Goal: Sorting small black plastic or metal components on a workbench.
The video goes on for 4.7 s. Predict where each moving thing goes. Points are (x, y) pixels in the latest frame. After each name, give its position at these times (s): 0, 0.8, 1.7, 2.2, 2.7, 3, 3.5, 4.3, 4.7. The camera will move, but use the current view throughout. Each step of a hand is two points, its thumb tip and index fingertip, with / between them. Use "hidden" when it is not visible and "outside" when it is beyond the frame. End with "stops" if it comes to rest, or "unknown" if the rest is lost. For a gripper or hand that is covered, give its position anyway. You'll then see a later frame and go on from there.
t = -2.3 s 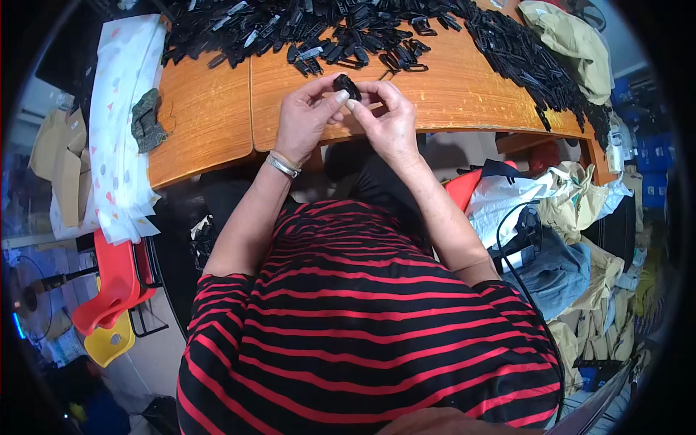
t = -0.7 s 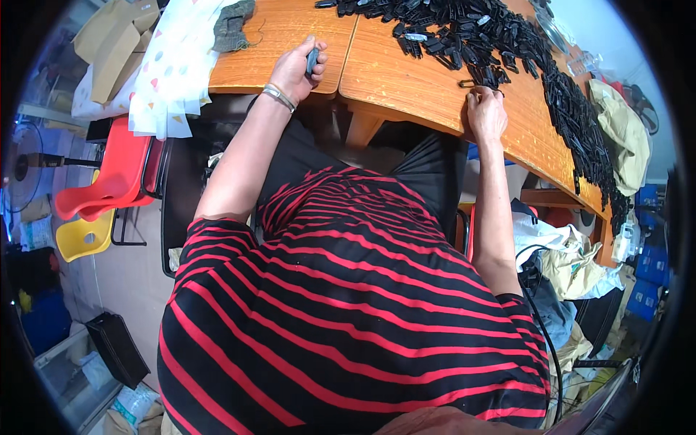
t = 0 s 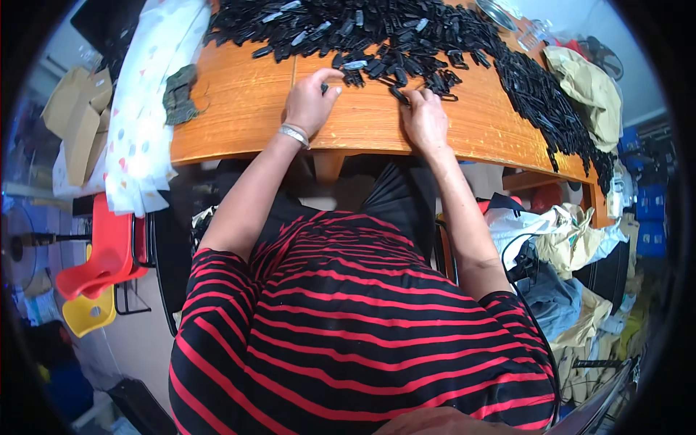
black plastic buckle: (324, 88) (317, 92) (340, 135) (339, 118) (347, 130) hidden hidden hidden hidden
black plastic buckle frame: (399, 96) (368, 102) (369, 115) (371, 113) (366, 121) (361, 138) hidden hidden hidden
black plastic buckle insert: hidden (329, 93) (351, 99) (360, 106) (361, 117) (359, 133) hidden hidden hidden
left hand: (338, 86)/(337, 75) (331, 97)/(328, 87) (349, 99)/(360, 95) (359, 113)/(361, 100) (366, 123)/(370, 110) (359, 117)/(370, 134) (223, 193)/(222, 189) (366, 77)/(344, 75) (359, 82)/(345, 82)
right hand: (404, 103)/(407, 94) (367, 112)/(374, 96) (366, 125)/(370, 118) (368, 122)/(375, 112) (364, 135)/(375, 116) (346, 146)/(361, 117) (381, 122)/(384, 111) (442, 94)/(448, 89) (441, 92)/(447, 87)

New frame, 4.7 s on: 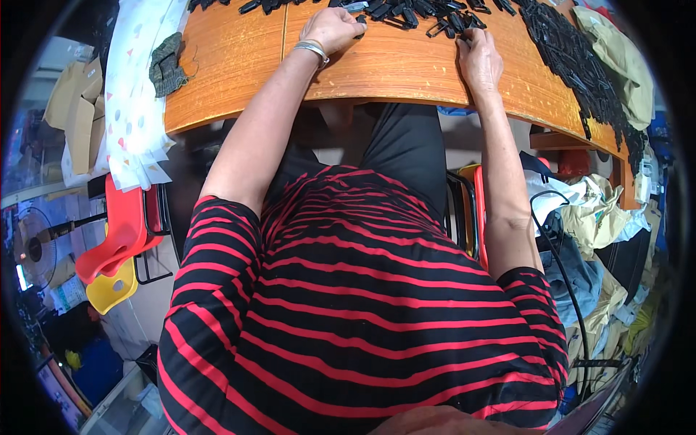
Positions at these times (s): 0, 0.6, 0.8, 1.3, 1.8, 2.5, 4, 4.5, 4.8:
black plastic buckle insert: (360, 24) (359, 28) (357, 30) (351, 26) (344, 25) (379, 50) (374, 83) (399, 64) (410, 62)
black plastic buckle frame: hidden (465, 40) (464, 39) (467, 36) (453, 49) (395, 54) (365, 88) (396, 71) (411, 71)
left hand: (365, 27)/(349, 29) (363, 28)/(352, 31) (362, 29)/(354, 32) (355, 30)/(351, 28) (349, 32)/(347, 18) (376, 57)/(379, 44) (359, 64)/(372, 76) (399, 67)/(407, 67) (415, 75)/(416, 61)
right hand: (460, 38)/(467, 33) (459, 39)/(466, 34) (459, 39)/(466, 33) (464, 37)/(470, 29) (458, 48)/(465, 45) (396, 64)/(403, 50) (356, 97)/(376, 77) (382, 85)/(390, 58) (396, 74)/(398, 48)

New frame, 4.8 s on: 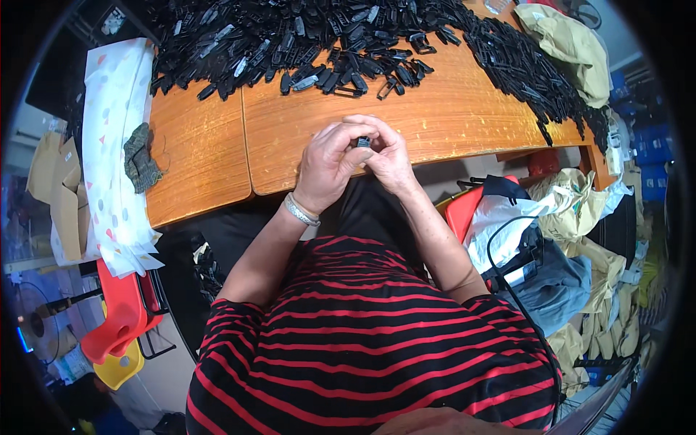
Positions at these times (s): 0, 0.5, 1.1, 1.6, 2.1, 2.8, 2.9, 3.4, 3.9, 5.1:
black plastic buckle frame: hidden (342, 91) (347, 96) (330, 124) stops
black plastic buckle frame: hidden (382, 87) (384, 93) (375, 92) (361, 99) (340, 99) (343, 96) (338, 95) (342, 84) (300, 147)
black plastic buckle insert: hidden hidden hidden hidden (318, 101) (331, 100) (333, 110) (330, 108) (322, 102) (297, 148)
left hand: (369, 148)/(369, 132) (348, 151)/(346, 146) (341, 101)/(344, 91) (329, 86)/(324, 78) (312, 96)/(305, 91) (327, 109)/(328, 96) (332, 115)/(332, 100) (329, 115)/(328, 102) (320, 102)/(321, 93) (287, 125)/(306, 140)
right hand: (352, 149)/(350, 118) (329, 165)/(324, 132) (388, 97)/(385, 88) (378, 95)/(385, 87) (361, 106)/(366, 96) (338, 107)/(340, 95) (340, 107)/(342, 97) (336, 103)/(337, 98) (339, 99)/(341, 88) (291, 163)/(298, 131)

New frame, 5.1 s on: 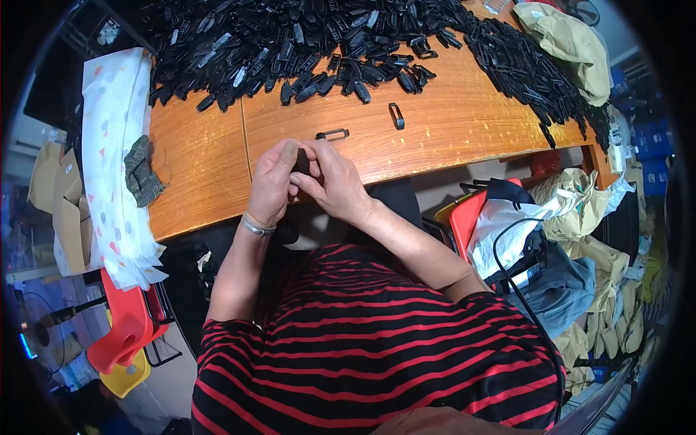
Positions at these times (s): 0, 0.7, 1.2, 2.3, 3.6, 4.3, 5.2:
black plastic buckle frame: (332, 135) (347, 125) (336, 109) hidden hidden hidden hidden
black plastic buckle frame: (397, 115) (397, 115) (397, 115) (397, 115) (379, 122) (377, 121) (343, 130)
black plastic buckle insert: hidden hidden (313, 116) (308, 171) hidden hidden hidden
black plastic buckle insert: hidden hidden hidden hidden (331, 97) (326, 114) (333, 124)
left hand: (290, 137)/(309, 152) (311, 100)/(301, 97) (314, 122)/(313, 110) (306, 147)/(320, 149) (333, 103)/(325, 95) (322, 119)/(316, 111) (334, 133)/(335, 117)
right hand: (295, 176)/(301, 143) (338, 132)/(340, 118) (334, 118)/(339, 105) (313, 167)/(308, 136) (379, 128)/(388, 120) (373, 127)/(384, 117) (342, 139)/(347, 124)

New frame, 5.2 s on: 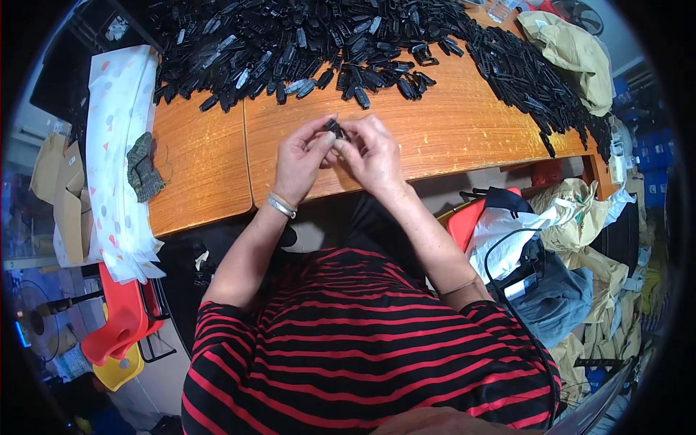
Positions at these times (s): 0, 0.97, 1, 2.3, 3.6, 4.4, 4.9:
black plastic buckle insert: hidden hidden hidden (304, 120) (320, 139) hidden hidden
black plastic buckle frame: hidden hidden hidden (318, 113) (324, 142) hidden hidden
black plastic buckle insert: hidden hidden hidden hidden (350, 108) (356, 110) (335, 96)
left hand: (332, 136)/(334, 120) (348, 99)/(343, 87) (345, 98)/(341, 86) (305, 121)/(303, 114) (316, 123)/(326, 128) (354, 113)/(345, 106) (337, 99)/(332, 90)
right hand: (340, 142)/(345, 127) (364, 80)/(352, 68) (362, 82)/(351, 71) (323, 119)/(322, 106) (318, 147)/(331, 121) (359, 99)/(356, 91) (351, 104)/(353, 92)

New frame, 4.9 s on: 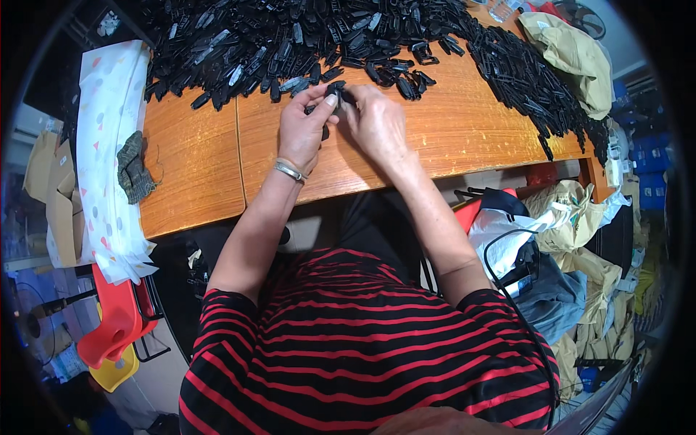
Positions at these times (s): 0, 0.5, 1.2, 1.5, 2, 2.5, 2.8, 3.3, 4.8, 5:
black plastic buckle insert: (333, 95) (334, 108) (332, 105) (332, 109) (331, 137) hidden hidden hidden hidden hidden
black plastic buckle frame: (348, 97) (348, 102) (345, 108) (342, 110) (335, 139) hidden hidden hidden hidden hidden
black plastic buckle insert: (377, 110) (377, 110) (377, 110) (377, 110) (377, 110) (364, 111) (358, 112) (346, 110) (340, 114) (340, 115)
left hand: (334, 97)/(330, 88) (332, 110)/(335, 101) (334, 114)/(331, 99) (333, 117)/(331, 101) (322, 123)/(333, 124) (184, 239)/(184, 240) (253, 175)/(256, 169) (342, 116)/(345, 114) (337, 121)/(337, 105) (338, 122)/(335, 106)
right hand: (349, 103)/(352, 90) (347, 111)/(351, 101) (348, 117)/(349, 101) (345, 120)/(346, 104) (323, 146)/(326, 126) (359, 126)/(366, 112) (356, 118)/(367, 109) (344, 119)/(356, 108) (348, 125)/(353, 117) (348, 127)/(355, 117)

